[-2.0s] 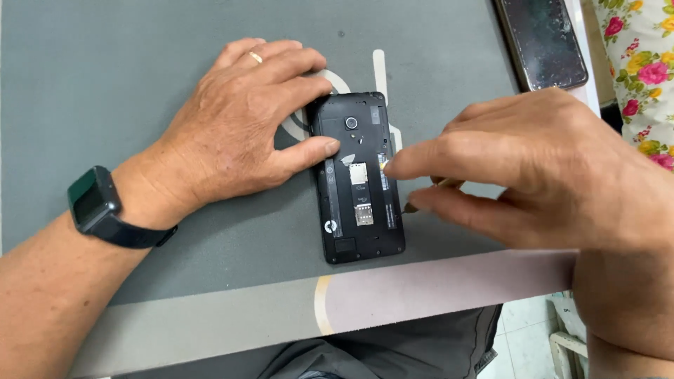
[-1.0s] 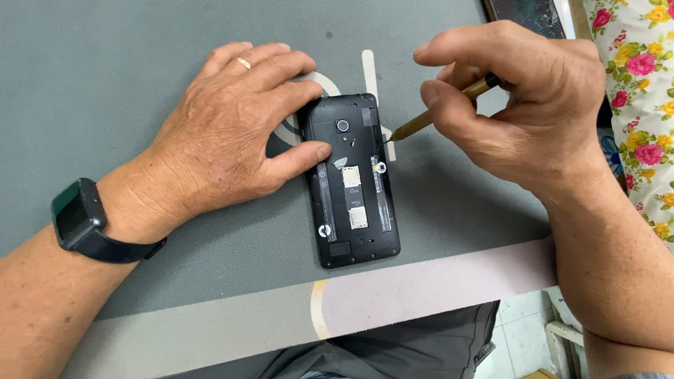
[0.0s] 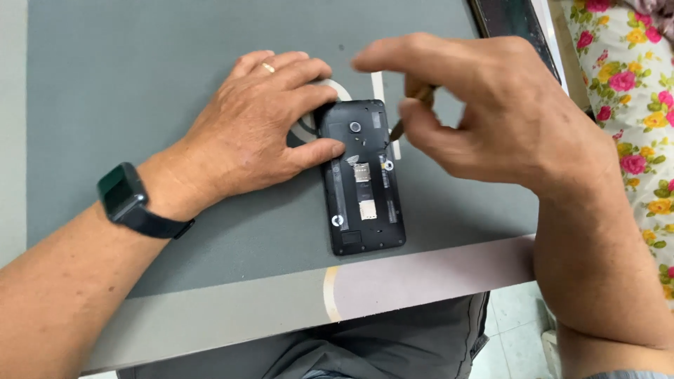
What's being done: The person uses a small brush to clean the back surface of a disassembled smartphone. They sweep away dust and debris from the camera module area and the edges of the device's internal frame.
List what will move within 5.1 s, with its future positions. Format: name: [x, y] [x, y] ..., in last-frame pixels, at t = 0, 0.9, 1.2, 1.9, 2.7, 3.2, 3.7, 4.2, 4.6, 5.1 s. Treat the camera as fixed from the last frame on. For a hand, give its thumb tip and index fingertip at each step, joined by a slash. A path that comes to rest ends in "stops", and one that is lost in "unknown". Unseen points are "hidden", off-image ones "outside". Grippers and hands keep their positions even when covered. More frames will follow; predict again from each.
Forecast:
small gold precision screwdriver: [413, 109] [435, 111] [435, 108] [436, 112] [436, 112] [437, 107] [435, 112] stops
right hand: [420, 99]/[362, 64] [424, 83]/[402, 61] [449, 106]/[404, 43] [416, 79]/[416, 57] [414, 81]/[408, 53] [403, 88]/[415, 44] [412, 83]/[408, 53] [410, 83]/[418, 56] [423, 90]/[402, 61] [416, 86]/[409, 63]

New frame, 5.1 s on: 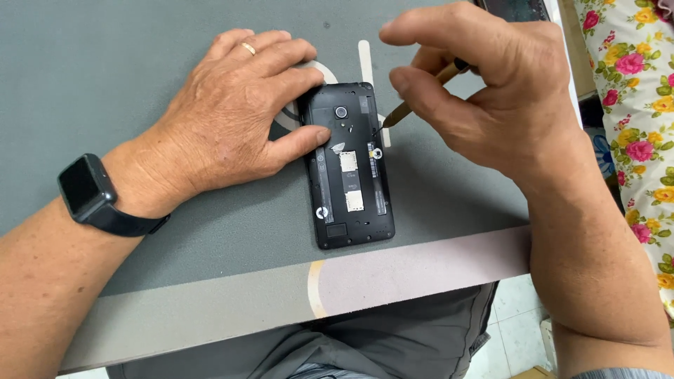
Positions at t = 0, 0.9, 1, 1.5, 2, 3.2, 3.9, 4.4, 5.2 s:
right hand: [401, 63]/[392, 36] [408, 67]/[391, 31] [407, 58]/[399, 31] [398, 70]/[400, 33] [409, 61]/[398, 42] [404, 69]/[396, 38] [440, 91]/[383, 58] [416, 80]/[380, 45] [399, 77]/[395, 42]

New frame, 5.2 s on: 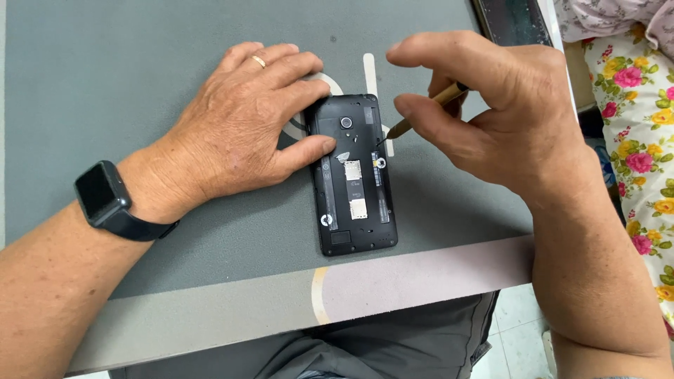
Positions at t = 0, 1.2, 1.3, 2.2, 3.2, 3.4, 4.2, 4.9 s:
small gold precision screwdriver: [423, 114] [403, 54] [402, 56] [394, 62] [396, 60] [396, 61] [387, 68] [391, 65]
right hand: [404, 92]/[401, 59] [412, 23]/outside [407, 25]/outside [395, 57]/[351, 5] [373, 48]/[350, 8] [388, 52]/outside [411, 75]/[334, 16] [376, 36]/outside

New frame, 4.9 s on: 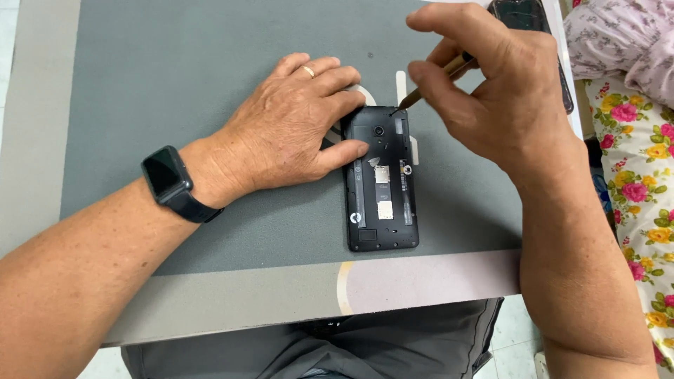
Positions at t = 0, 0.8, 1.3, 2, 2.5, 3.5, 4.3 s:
right hand: [419, 58]/[416, 24] [414, 69]/[412, 33] [437, 74]/[407, 22] [444, 67]/[425, 4] [419, 61]/[420, 25] [425, 72]/[407, 26] [412, 69]/[413, 26]

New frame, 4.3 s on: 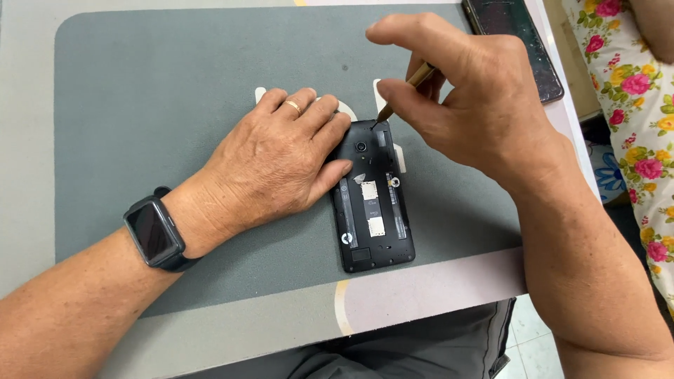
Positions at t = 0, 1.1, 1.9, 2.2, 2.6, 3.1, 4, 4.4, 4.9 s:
small gold precision screwdriver: [405, 91] [418, 87] [415, 84] [420, 83] [420, 80] [424, 79] [422, 84] stops
right hand: [386, 80]/[378, 38] [418, 77]/[384, 41] [431, 86]/[373, 43] [402, 65]/[394, 33] [411, 64]/[388, 25] [434, 82]/[384, 36] [410, 67]/[396, 35] [422, 72]/[396, 30] [425, 61]/[397, 32]

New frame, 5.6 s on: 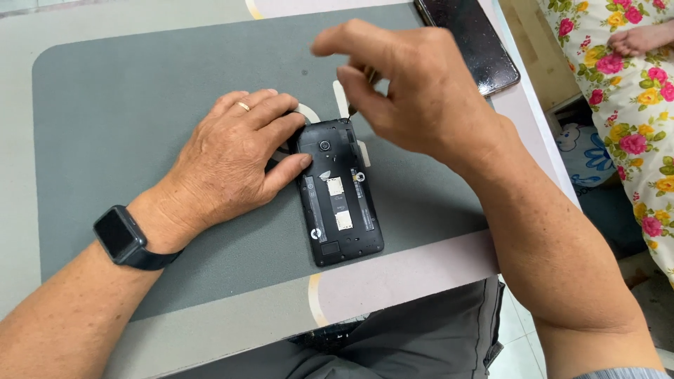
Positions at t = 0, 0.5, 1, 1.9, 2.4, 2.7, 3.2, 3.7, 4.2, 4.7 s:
left hand: [307, 158]/[303, 124] [306, 158]/[302, 123] [306, 159]/[302, 123] [306, 158]/[302, 124] [306, 160]/[302, 123] [306, 159]/[302, 127] [305, 160]/[299, 126] [307, 160]/[299, 127] [294, 167]/[283, 125] [297, 179]/[290, 126]
right hand: [351, 69]/[320, 53] [349, 63]/[341, 36] [359, 55]/[344, 30] [346, 71]/[335, 42] [368, 74]/[318, 44] [351, 70]/[319, 44] [346, 62]/[345, 39] [361, 58]/[329, 32] [370, 71]/[329, 29] [352, 49]/[351, 32]

